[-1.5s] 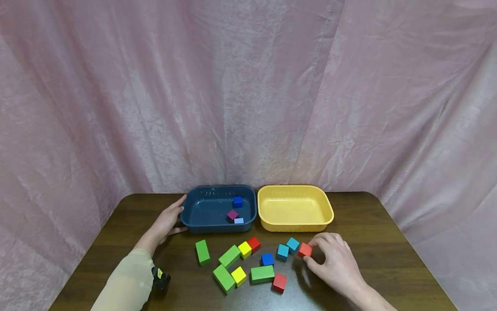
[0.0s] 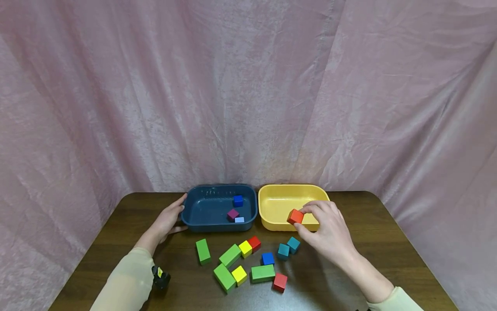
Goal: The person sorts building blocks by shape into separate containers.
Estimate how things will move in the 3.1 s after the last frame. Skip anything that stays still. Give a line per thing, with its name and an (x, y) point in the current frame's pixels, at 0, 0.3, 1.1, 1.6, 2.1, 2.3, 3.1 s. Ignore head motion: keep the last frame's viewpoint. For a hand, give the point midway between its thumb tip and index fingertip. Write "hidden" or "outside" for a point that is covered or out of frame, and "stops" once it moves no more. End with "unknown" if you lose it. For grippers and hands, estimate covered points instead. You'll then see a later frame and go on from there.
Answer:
orange-red cube: (295, 217) (292, 209) (281, 193) (272, 189) (267, 188) (265, 188) (255, 189)
right hand: (296, 220) (292, 212) (281, 195) (273, 191) (267, 190) (265, 190) (255, 190)

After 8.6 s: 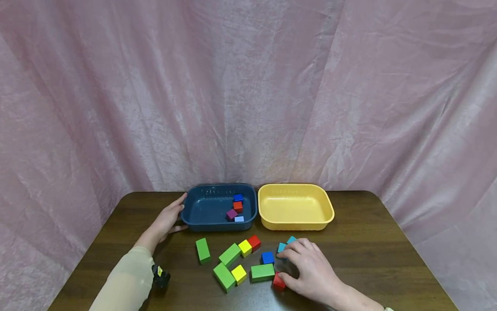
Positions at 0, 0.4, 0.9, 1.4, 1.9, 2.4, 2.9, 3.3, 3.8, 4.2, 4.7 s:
red cube: (278, 282) (278, 282) (278, 282) (279, 281) (279, 280) (281, 279) (283, 268) (284, 259) (282, 233) (278, 214) (271, 200)
right hand: (276, 265) (273, 276) (276, 279) (278, 283) (277, 283) (279, 281) (282, 269) (282, 259) (281, 235) (277, 217) (270, 202)

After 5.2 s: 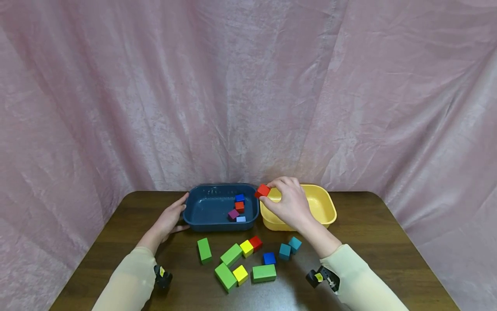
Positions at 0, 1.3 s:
red cube: (262, 192) (250, 190)
right hand: (262, 193) (250, 191)

